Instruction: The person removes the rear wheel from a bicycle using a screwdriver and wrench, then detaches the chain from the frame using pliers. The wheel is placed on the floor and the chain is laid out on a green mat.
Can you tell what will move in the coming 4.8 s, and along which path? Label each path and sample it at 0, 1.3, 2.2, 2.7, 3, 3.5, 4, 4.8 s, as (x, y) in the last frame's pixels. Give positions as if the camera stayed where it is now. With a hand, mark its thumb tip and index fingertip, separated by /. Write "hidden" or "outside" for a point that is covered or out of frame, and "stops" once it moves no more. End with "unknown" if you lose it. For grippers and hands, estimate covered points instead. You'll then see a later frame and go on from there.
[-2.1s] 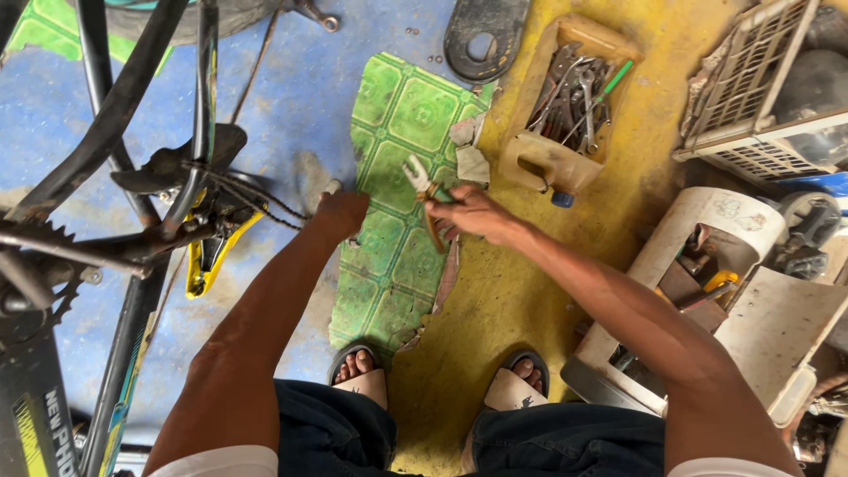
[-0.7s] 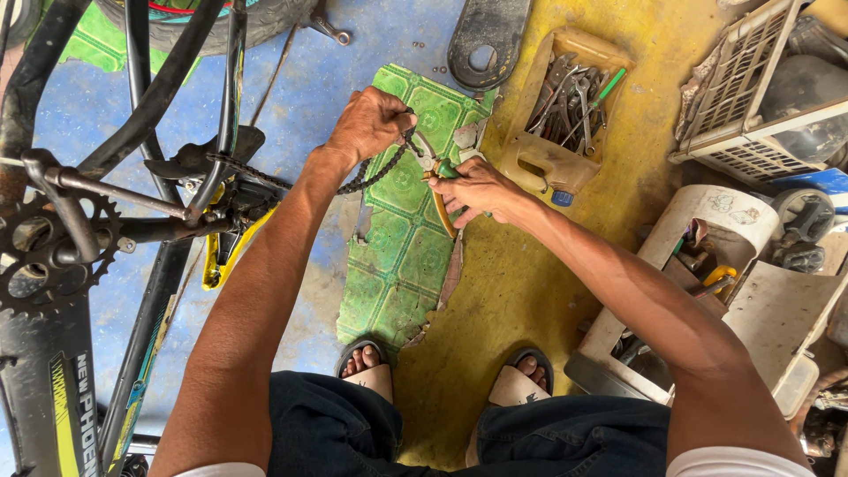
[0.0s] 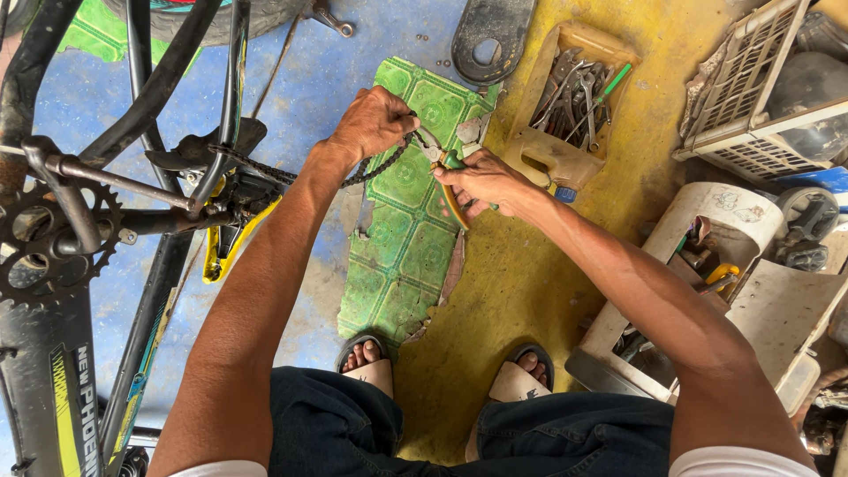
pliers with orange and green handles: (447, 172) (449, 169) (454, 209) (453, 234) stops
black bicycle chain: (355, 179) (362, 175) stops
left hand: (418, 123)/(416, 123) (422, 122)/(421, 125) (417, 92)/(425, 88) (427, 88)/(433, 86) (430, 83)/(438, 81) (428, 95)/(434, 94) (437, 110)/(441, 107) (439, 110)/(442, 110)
right hand: (427, 169)/(431, 185) (426, 162)/(432, 179) (428, 156)/(440, 144) (435, 115)/(437, 102) (442, 108)/(447, 96) (450, 95)/(447, 82) (446, 106)/(445, 90) (447, 106)/(449, 97)

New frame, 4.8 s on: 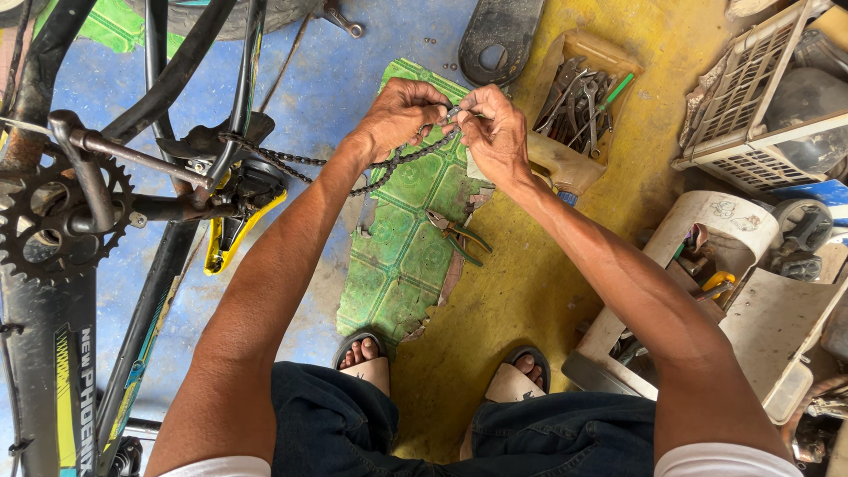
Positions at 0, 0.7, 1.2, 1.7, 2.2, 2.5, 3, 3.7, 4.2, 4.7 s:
black bicycle chain: (374, 174) (378, 170) (380, 172) (374, 172) (361, 173) (354, 171) (354, 175) (364, 180) (363, 184) (367, 190)
left hand: (445, 111)/(449, 111) (445, 114)/(449, 114) (445, 119)/(453, 115) (443, 114)/(449, 111) (427, 108)/(432, 106) (413, 112)/(418, 111) (411, 122)/(414, 122) (425, 134)/(425, 127) (428, 132)/(429, 137) (432, 141)/(432, 143)
right hand: (454, 107)/(457, 98) (453, 116)/(454, 107) (452, 116)/(455, 112) (455, 120)/(457, 121) (452, 124)/(453, 124) (448, 152)/(445, 149) (415, 132)/(406, 119) (426, 127)/(426, 118) (420, 139)/(431, 124) (419, 143)/(435, 138)

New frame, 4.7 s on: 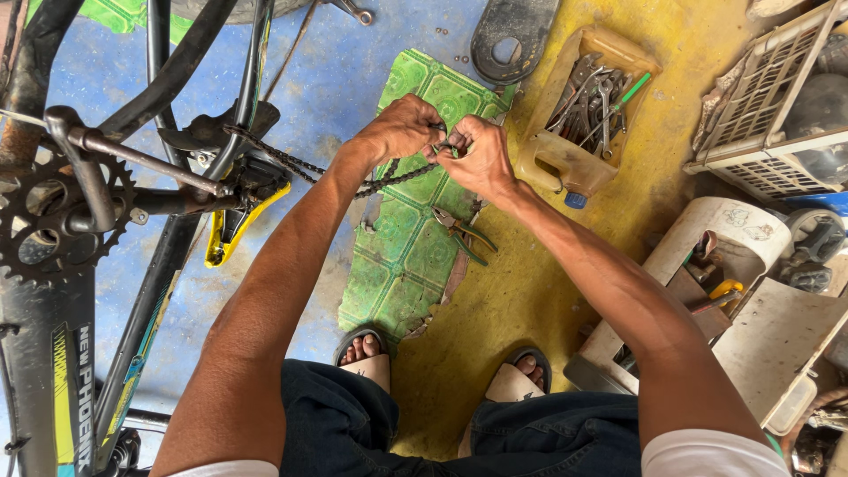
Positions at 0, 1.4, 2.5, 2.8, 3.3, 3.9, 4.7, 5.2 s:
black bicycle chain: (374, 186) (366, 179) (368, 166) (366, 172) (367, 174) (382, 162) (337, 160) (323, 161)
left hand: (442, 137)/(442, 139) (432, 124)/(431, 127) (428, 148)/(431, 143) (426, 146)/(426, 146) (420, 158)/(423, 149) (434, 139)/(426, 139) (433, 158)/(431, 159) (411, 154)/(421, 135)
right hand: (430, 140)/(446, 135) (424, 129)/(424, 125) (433, 136)/(437, 125) (430, 139)/(434, 128) (430, 142)/(431, 137) (422, 137)/(430, 125) (420, 183)/(425, 161) (459, 165)/(454, 153)

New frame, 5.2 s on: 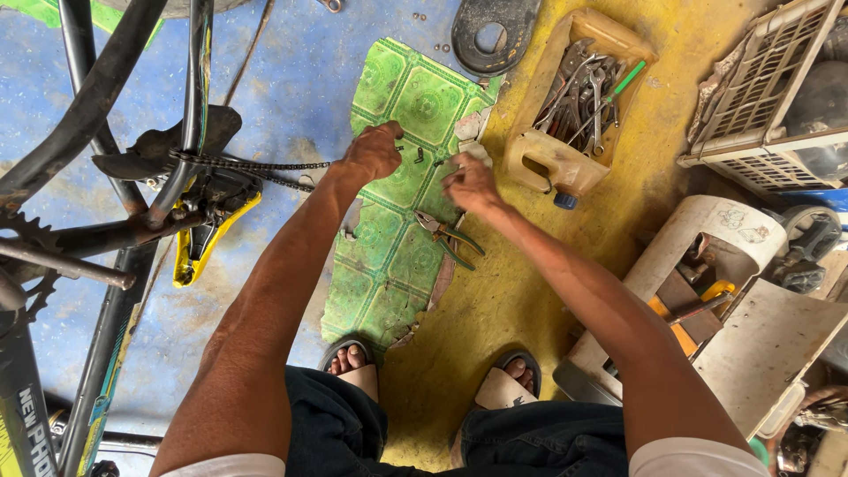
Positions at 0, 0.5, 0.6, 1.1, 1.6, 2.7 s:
black bicycle chain: (292, 174) (283, 179) (313, 185) stops
left hand: (391, 155)/(401, 133) (380, 153)/(391, 131) (389, 150)/(393, 130) (417, 154)/(407, 124) (432, 157)/(421, 101) (350, 117)/(346, 87)
right hand: (441, 167)/(436, 153) (440, 167)/(433, 162) (425, 153)/(423, 138) (445, 155)/(454, 153) (484, 173)/(480, 159) (464, 165)/(463, 147)

